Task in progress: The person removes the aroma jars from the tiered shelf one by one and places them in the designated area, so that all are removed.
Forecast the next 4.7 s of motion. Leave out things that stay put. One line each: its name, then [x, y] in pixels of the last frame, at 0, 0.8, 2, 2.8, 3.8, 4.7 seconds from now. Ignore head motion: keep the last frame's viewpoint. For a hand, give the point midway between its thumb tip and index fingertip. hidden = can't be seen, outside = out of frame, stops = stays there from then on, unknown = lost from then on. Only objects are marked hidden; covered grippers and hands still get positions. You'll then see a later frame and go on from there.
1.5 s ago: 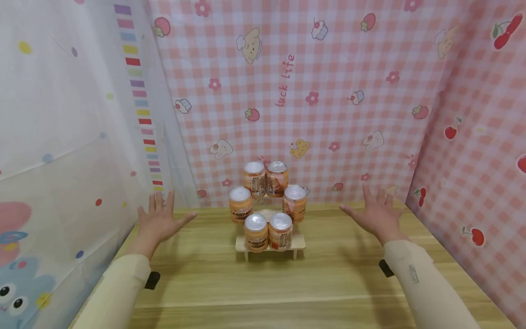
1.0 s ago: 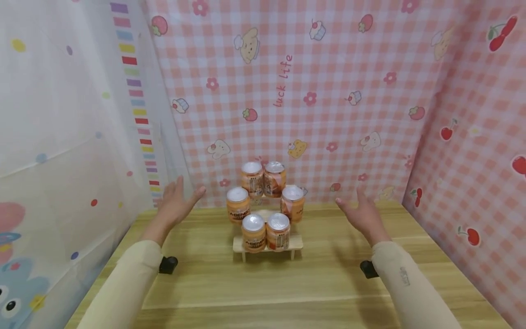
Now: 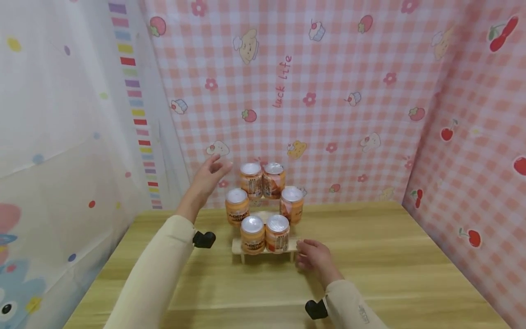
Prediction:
orange aroma jar with silver lid: [251, 180] [251, 180] [251, 180] [226, 155] [205, 203] [231, 262]
left hand: [226, 159] [246, 167] [252, 171] [226, 144] [205, 190] [230, 250]

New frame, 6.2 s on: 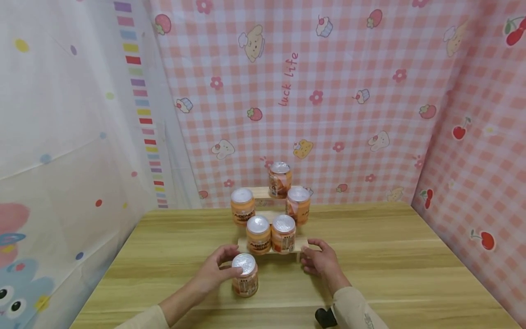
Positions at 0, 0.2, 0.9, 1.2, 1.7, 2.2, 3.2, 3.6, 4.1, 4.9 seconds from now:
orange aroma jar with silver lid: [280, 180] [280, 180] [280, 180] [280, 180] [280, 180] [280, 180] [281, 180] [278, 166] [263, 161] [220, 203]
left hand: [240, 254] [236, 249] [231, 219] [238, 194] [261, 158] [277, 162] [282, 167] [279, 156] [264, 149] [223, 189]

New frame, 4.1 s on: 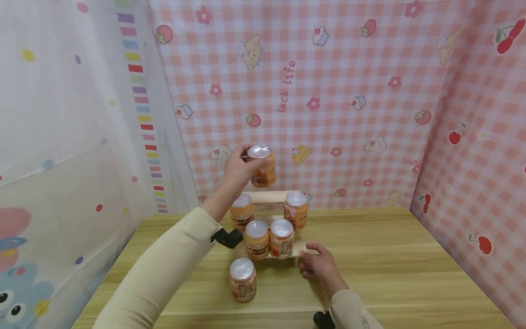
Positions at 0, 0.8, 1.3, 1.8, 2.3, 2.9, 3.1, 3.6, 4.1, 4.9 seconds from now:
orange aroma jar with silver lid: [261, 165] [219, 206] [194, 247] [204, 268] [212, 279] stops
left hand: [262, 154] [222, 193] [198, 232] [207, 255] [214, 266] [215, 260] [213, 251] [220, 213] [238, 199] [242, 202]

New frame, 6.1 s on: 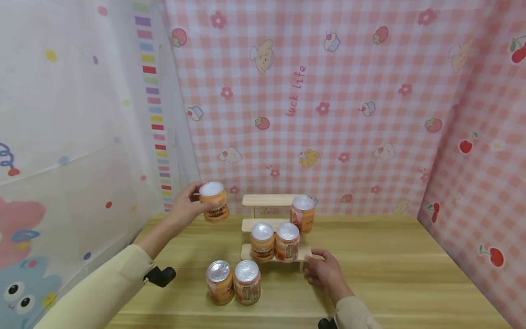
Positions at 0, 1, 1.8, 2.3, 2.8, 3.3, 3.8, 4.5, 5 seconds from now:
orange aroma jar with silver lid: [215, 201] [185, 235] [185, 261] [187, 274] [187, 281] [193, 285] stops
left hand: [216, 191] [187, 225] [188, 249] [189, 261] [190, 267] [186, 248] [195, 217] [217, 182] [238, 184]

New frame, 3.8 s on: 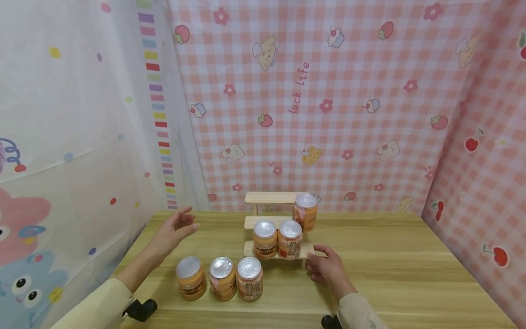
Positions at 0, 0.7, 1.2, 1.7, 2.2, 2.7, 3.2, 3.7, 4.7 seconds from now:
left hand: [198, 214] [220, 180] [240, 181] [250, 190] stops
right hand: [307, 246] [307, 246] [307, 246] [307, 246] [314, 247] [330, 219] [322, 195] [309, 196] [310, 196]

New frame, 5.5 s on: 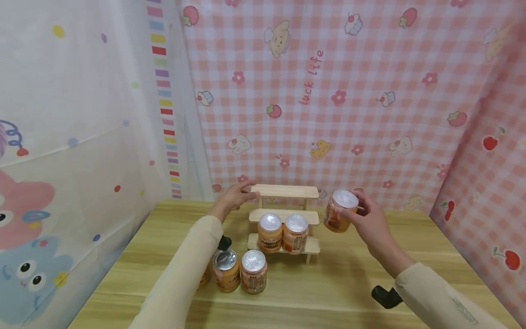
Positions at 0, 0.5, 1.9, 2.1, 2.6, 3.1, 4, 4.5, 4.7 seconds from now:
orange aroma jar with silver lid: [340, 211] [329, 244] [286, 275] stops
orange aroma jar with silver lid: [295, 234] [295, 234] [295, 234] [295, 234] [295, 234] [295, 234] [295, 234] [306, 238] [315, 238]
right hand: [337, 198] [326, 230] [285, 261] [287, 263] [299, 252] [305, 227] [292, 223] [303, 226] [311, 227]

